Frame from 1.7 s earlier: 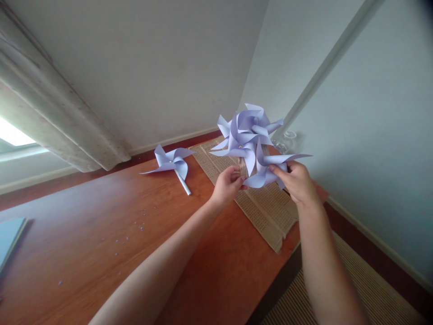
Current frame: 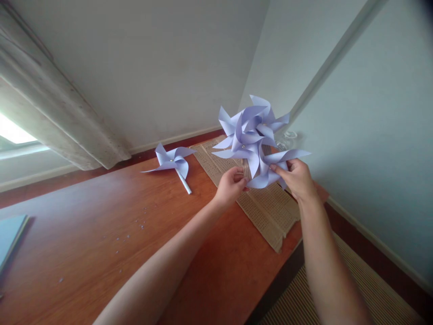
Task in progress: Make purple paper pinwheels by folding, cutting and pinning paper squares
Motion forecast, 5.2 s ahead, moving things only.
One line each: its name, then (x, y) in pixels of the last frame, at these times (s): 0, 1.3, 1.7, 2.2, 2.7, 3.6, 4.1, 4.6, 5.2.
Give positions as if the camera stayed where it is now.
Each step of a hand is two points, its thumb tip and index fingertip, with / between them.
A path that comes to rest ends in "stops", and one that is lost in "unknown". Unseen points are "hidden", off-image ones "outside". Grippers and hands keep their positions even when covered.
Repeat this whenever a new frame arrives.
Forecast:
left hand: (251, 179)/(247, 175) (237, 187)/(243, 185) (237, 189)/(236, 183) (236, 194)/(234, 186) (233, 191)/(233, 186) (189, 298)/(199, 278) outside unknown
right hand: (269, 165)/(271, 159) (268, 135)/(268, 134) (269, 138)/(270, 137) (269, 140)/(269, 139) (281, 134)/(282, 133) (218, 189)/(219, 176) (157, 241)/(161, 244) (129, 265)/(136, 273) (128, 265)/(134, 274)

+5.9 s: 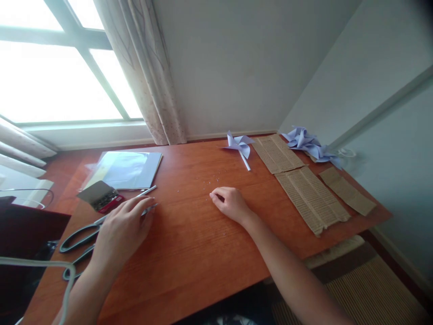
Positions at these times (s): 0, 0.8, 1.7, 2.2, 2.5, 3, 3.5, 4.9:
purple paper square: hidden hidden (141, 162) (141, 159) (140, 159) (187, 181) (195, 195) (200, 196)
left hand: (151, 210)/(155, 201) (157, 172)/(155, 172) (153, 169)/(149, 171) (155, 169)/(148, 171) (151, 162)/(150, 165) (195, 194)/(195, 196) (203, 215)/(203, 216) (193, 208)/(191, 188)
right hand: (211, 195)/(214, 204) (212, 195)/(214, 204) (212, 196)/(214, 203) (212, 196)/(214, 203) (212, 196)/(214, 204) (217, 192)/(216, 181) (211, 212)/(206, 212) (221, 201)/(216, 200)

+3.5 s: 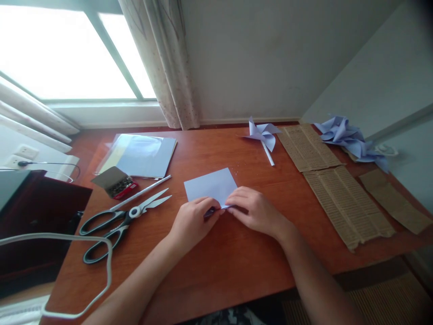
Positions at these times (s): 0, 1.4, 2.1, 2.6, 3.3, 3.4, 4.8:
purple paper square: (212, 189) (218, 191) (263, 255) (240, 269) outside outside (230, 244)
left hand: (219, 211)/(219, 212) (210, 204)/(208, 182) (200, 198)/(201, 182) (202, 195)/(203, 186) (185, 189)/(186, 176) (187, 189)/(188, 177) (210, 264)/(218, 245)
right hand: (229, 210)/(223, 209) (241, 198)/(235, 197) (293, 274)/(276, 278) (258, 287)/(243, 282) outside outside (234, 298)/(230, 271)

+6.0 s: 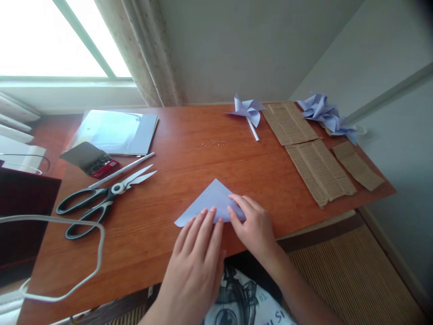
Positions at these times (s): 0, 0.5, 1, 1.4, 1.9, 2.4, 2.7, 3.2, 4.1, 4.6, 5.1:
purple paper square: (214, 206) (213, 205) (212, 206) (213, 204) (215, 202) (216, 183) (215, 188) (215, 190) (215, 191) (212, 189) (211, 191)
left hand: (219, 249)/(223, 221) (239, 251)/(234, 218) (241, 249)/(234, 218) (239, 247)/(234, 216) (236, 240)/(234, 211) (210, 174)/(209, 177) (210, 177)/(209, 182) (210, 179)/(209, 185) (210, 180)/(208, 186) (223, 203)/(224, 187) (233, 217)/(227, 193)
right hand: (232, 208)/(228, 198) (230, 196)/(226, 187) (218, 189)/(216, 183) (221, 194)/(219, 190) (223, 188)/(219, 189) (217, 169)/(213, 172) (215, 172)/(215, 173) (214, 173)/(214, 177) (215, 175)/(214, 177) (216, 174)/(215, 178) (217, 173)/(217, 179)

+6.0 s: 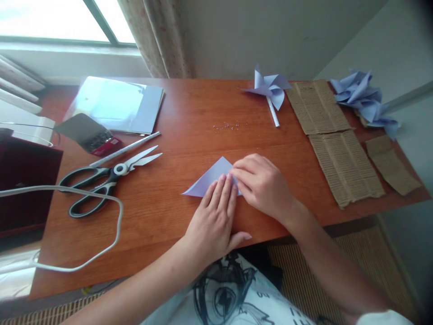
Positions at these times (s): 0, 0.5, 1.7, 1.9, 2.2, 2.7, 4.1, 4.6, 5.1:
left hand: (253, 238)/(237, 187) (254, 237)/(237, 187) (199, 250)/(191, 201) (192, 243)/(178, 201) (197, 241)/(190, 205) (241, 235)/(233, 196) (247, 232)/(230, 193) (245, 230)/(232, 194) unknown
right hand: (236, 178)/(230, 178) (260, 207)/(243, 195) (252, 212)/(238, 195) (252, 212)/(238, 194) (251, 212)/(238, 194) (247, 212)/(235, 195) (249, 189)/(244, 177) (251, 190)/(247, 176) (251, 189)/(248, 176)

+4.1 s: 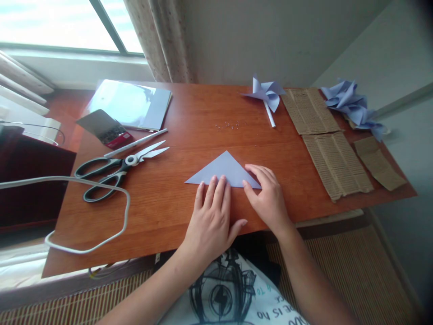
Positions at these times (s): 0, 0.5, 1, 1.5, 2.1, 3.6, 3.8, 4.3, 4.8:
purple paper square: (225, 172) (225, 172) (225, 171) (224, 173) (224, 171) (224, 174) (225, 175) (219, 182) (219, 180)
right hand: (247, 181)/(243, 169) (249, 181)/(245, 168) (249, 181)/(247, 168) (248, 182)/(248, 170) (246, 198)/(239, 194) (233, 208)/(224, 200) (237, 204)/(229, 196) (232, 219)/(227, 187) (239, 198)/(231, 193)

